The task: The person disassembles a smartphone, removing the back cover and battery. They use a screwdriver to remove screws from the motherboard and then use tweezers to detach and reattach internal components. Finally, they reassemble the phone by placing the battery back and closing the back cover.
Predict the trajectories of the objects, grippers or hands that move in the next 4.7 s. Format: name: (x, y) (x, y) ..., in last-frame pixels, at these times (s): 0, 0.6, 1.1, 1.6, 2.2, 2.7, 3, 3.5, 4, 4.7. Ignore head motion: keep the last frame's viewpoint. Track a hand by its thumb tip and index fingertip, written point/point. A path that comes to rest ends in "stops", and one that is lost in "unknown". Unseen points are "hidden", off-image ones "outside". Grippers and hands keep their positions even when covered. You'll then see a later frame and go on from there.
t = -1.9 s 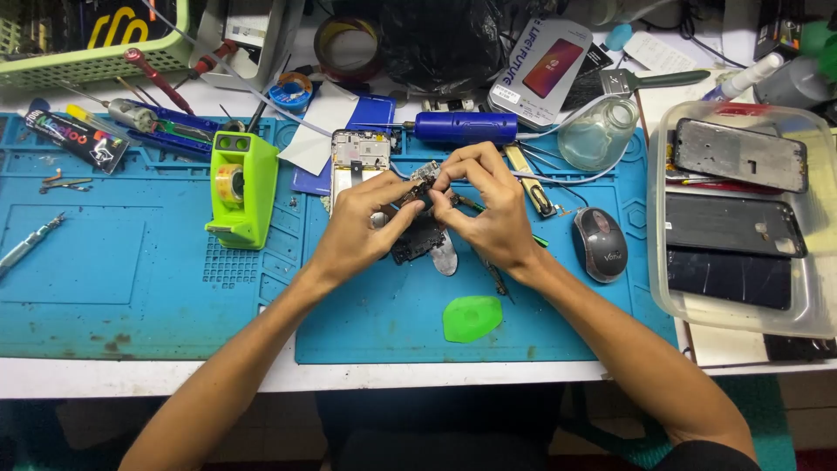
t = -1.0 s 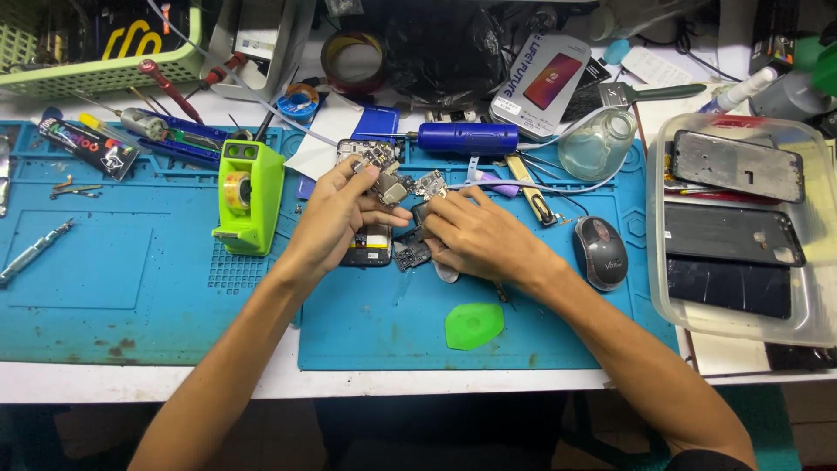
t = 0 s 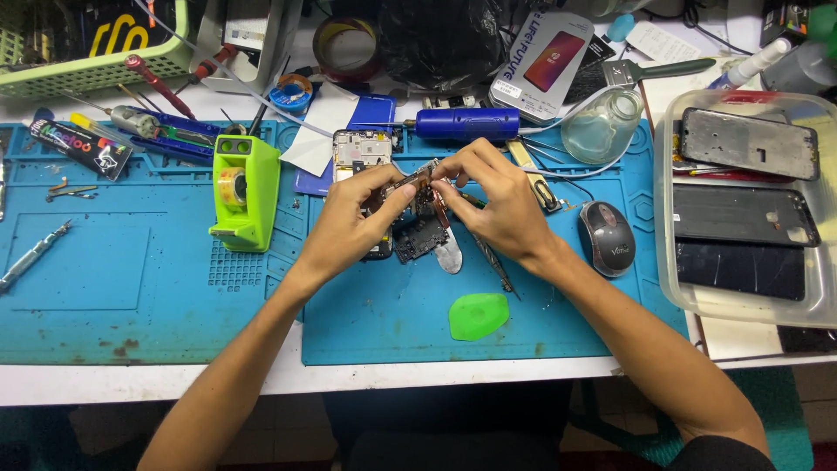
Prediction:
phone motherboard: (411, 187) (411, 196) (389, 163) (410, 185) (408, 180) (407, 181) (414, 192) (414, 193) (423, 195) (421, 190)
left hand: (413, 185)/(415, 202) (409, 186)/(415, 201) (386, 165)/(399, 173) (403, 191)/(406, 182) (384, 211)/(404, 149) (412, 189)/(426, 190) (420, 202)/(432, 201) (432, 211)/(439, 192) (439, 218)/(444, 171) (421, 205)/(436, 173)
right hand: (437, 181)/(432, 174) (438, 194)/(443, 192) (433, 229)/(441, 228) (437, 186)/(432, 163) (438, 186)/(446, 150) (438, 180)/(440, 165) (441, 180)/(436, 175) (439, 179)/(440, 175) (448, 176)/(444, 174) (458, 176)/(455, 177)

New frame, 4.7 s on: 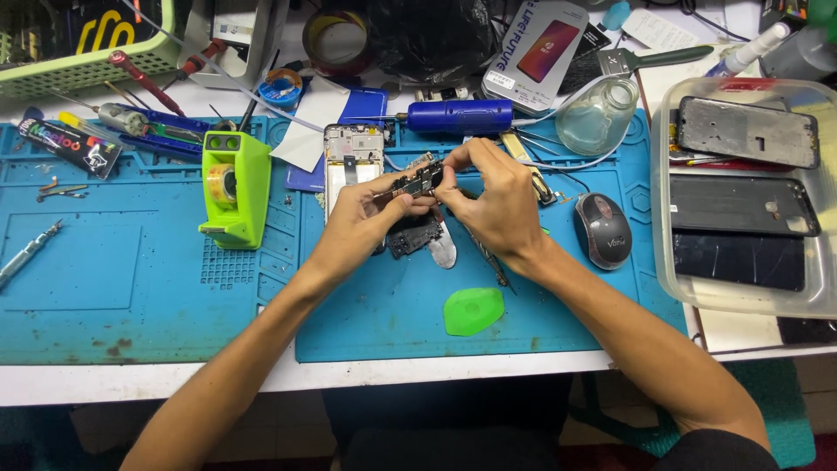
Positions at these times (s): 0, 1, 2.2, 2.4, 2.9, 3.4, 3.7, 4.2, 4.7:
phone motherboard: (413, 183) (380, 165) (418, 177) (412, 184) (400, 179) (409, 179) stops
left hand: (414, 198)/(429, 166) (385, 171)/(395, 150) (408, 186)/(410, 129) (405, 188)/(403, 141) (404, 186)/(400, 166) (417, 195)/(409, 178) (410, 189)/(408, 177) (410, 189)/(420, 182) (407, 187)/(416, 179)
right hand: (452, 169)/(448, 169) (428, 202)/(433, 198) (433, 168)/(435, 178) (434, 172)/(433, 178) (426, 175)/(423, 170) (428, 181)/(424, 178) (426, 180)/(424, 178) (422, 192)/(424, 187) (429, 197)/(435, 199)

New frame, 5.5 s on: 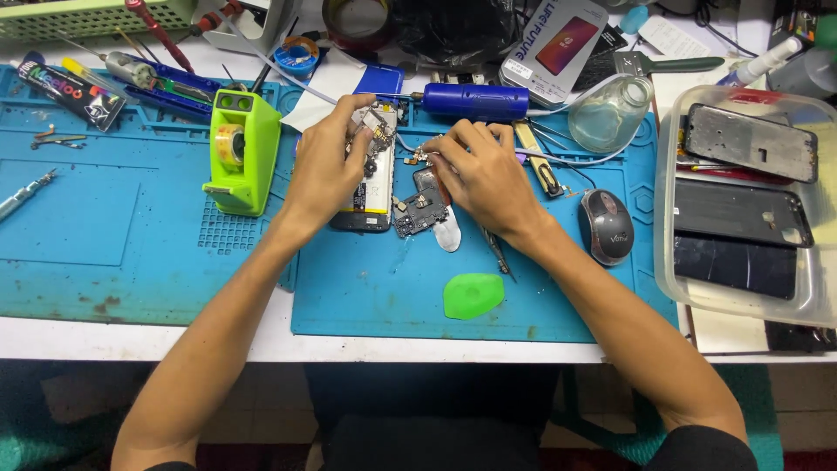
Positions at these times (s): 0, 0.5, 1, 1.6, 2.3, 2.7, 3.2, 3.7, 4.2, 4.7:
black plastic motherboard cover: (420, 211) (420, 211) (420, 211) (423, 215) (421, 215) (426, 214) (433, 207) (441, 197) (432, 200) (496, 177)
left hand: (363, 130)/(374, 98) (384, 140)/(390, 121) (402, 209)/(403, 196) (404, 205)/(404, 207) (400, 205)/(397, 199) (412, 214)/(408, 214) (403, 206)/(408, 196) (417, 208)/(412, 208) (425, 179)/(428, 177) (470, 202)/(498, 167)
right hand: (433, 156)/(428, 149) (417, 161)/(419, 153) (433, 184)/(437, 187) (425, 237)/(423, 195) (428, 230)/(422, 193) (430, 232)/(417, 188) (439, 229)/(429, 184) (436, 223)/(429, 176) (438, 216)/(426, 172) (500, 201)/(508, 155)

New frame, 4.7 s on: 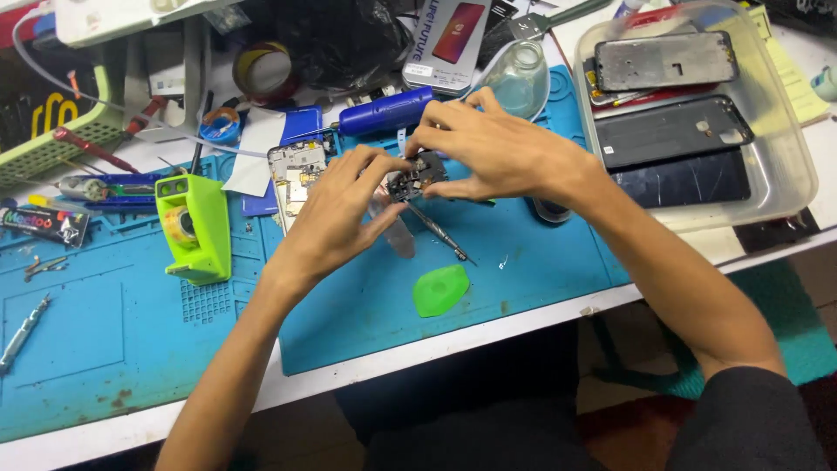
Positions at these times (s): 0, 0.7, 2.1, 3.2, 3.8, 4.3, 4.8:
phone motherboard: (299, 184) (299, 184) (299, 184) (315, 186) (369, 181) (462, 138) (713, 115)
black plastic motherboard cover: (416, 177) (666, 129) (639, 126) stops
left hand: (398, 206)/(408, 169) (631, 149)/(635, 103) (611, 103)/(623, 87) (320, 215)/(303, 139) (372, 206)/(346, 130) (473, 168)/(453, 93) (687, 124)/(695, 115)
right hand: (425, 197)/(419, 154) (672, 151)/(671, 110) (645, 131)/(655, 115) (379, 186)/(363, 171) (381, 175)/(355, 147) (470, 132)/(458, 95) (750, 99)/(752, 79)

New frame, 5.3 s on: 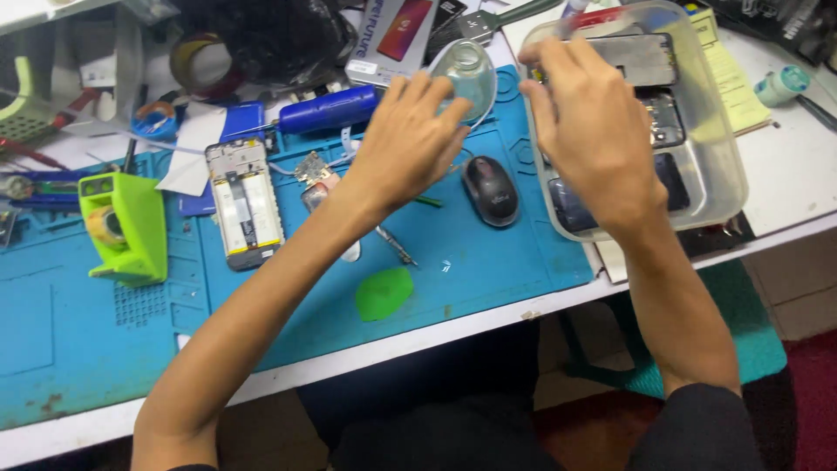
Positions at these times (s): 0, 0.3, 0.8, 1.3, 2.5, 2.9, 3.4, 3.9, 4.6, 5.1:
opened smartphone frame: (245, 204) (245, 204) (243, 202) (241, 202) (223, 182) (245, 203) (249, 208) (244, 205) (234, 202) (249, 210)
phone battery with yellow edges: (247, 213) (247, 213) (239, 215) (242, 214) (235, 198) (259, 223) (264, 226) (277, 233) (300, 175) (304, 205)
flat metal pry blade: (327, 216) (327, 216) (327, 216) (320, 223) (337, 167) (344, 195) (333, 194) (333, 191) (348, 151) (344, 161)
left hand: (464, 128)/(462, 106) (234, 137)/(207, 104) (217, 176)/(181, 139) (258, 191)/(180, 138) (209, 156)/(228, 142) (195, 171)/(268, 142) (185, 195)/(266, 152) (195, 162)/(274, 151) (154, 149)/(241, 124) (176, 165)/(266, 143)
right hand: (523, 84)/(527, 62) (344, 162)/(353, 157) (319, 188)/(310, 184) (313, 244)/(297, 187) (307, 183)/(308, 163) (304, 196)/(313, 189) (285, 198)/(285, 190) (290, 214)/(287, 205) (302, 171)/(309, 157) (302, 190)/(312, 169)

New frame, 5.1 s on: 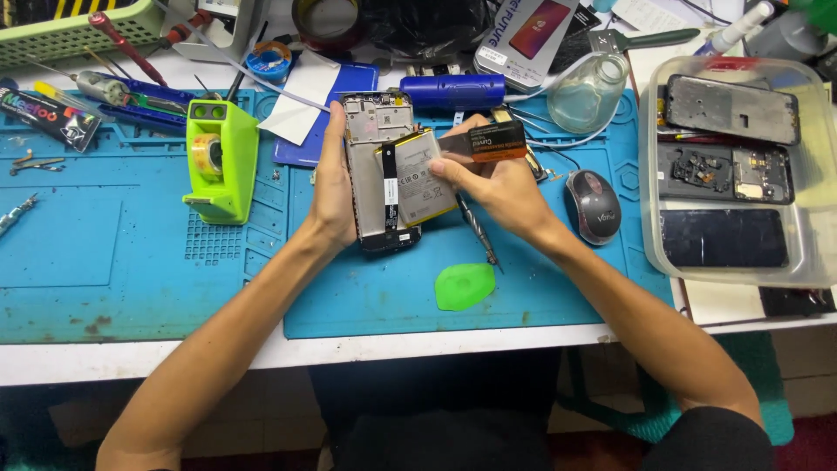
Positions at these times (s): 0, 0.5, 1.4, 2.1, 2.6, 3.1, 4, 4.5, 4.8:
opened smartphone frame: (379, 171) (478, 167) (583, 174) (331, 136) (323, 139) (319, 142) (342, 136) (323, 132) (332, 146)
phone battery with yellow edges: (417, 179) (612, 183) (745, 181) stops
flat metal pry blade: (479, 144) (705, 137) (741, 133) (462, 133) stops
metal precision screwdriver: (476, 229) (476, 229) (476, 229) (476, 229) (471, 209) (431, 160) (462, 172) (484, 157) (502, 130)
left hand: (335, 108)/(410, 108) (452, 86)/(528, 136) (571, 90)/(634, 140) (260, 76)/(360, 86) (268, 90)/(344, 85) (263, 96)/(326, 83) (283, 98)/(334, 70) (264, 88)/(323, 77) (328, 114)/(343, 96)
right hand: (432, 164)/(441, 145) (646, 155)/(655, 143) (749, 136)/(731, 128) (480, 158)/(487, 118) (461, 207)/(472, 208) (440, 185)/(420, 156) (415, 190)/(419, 193) (453, 154)/(443, 149) (462, 143)/(484, 136)

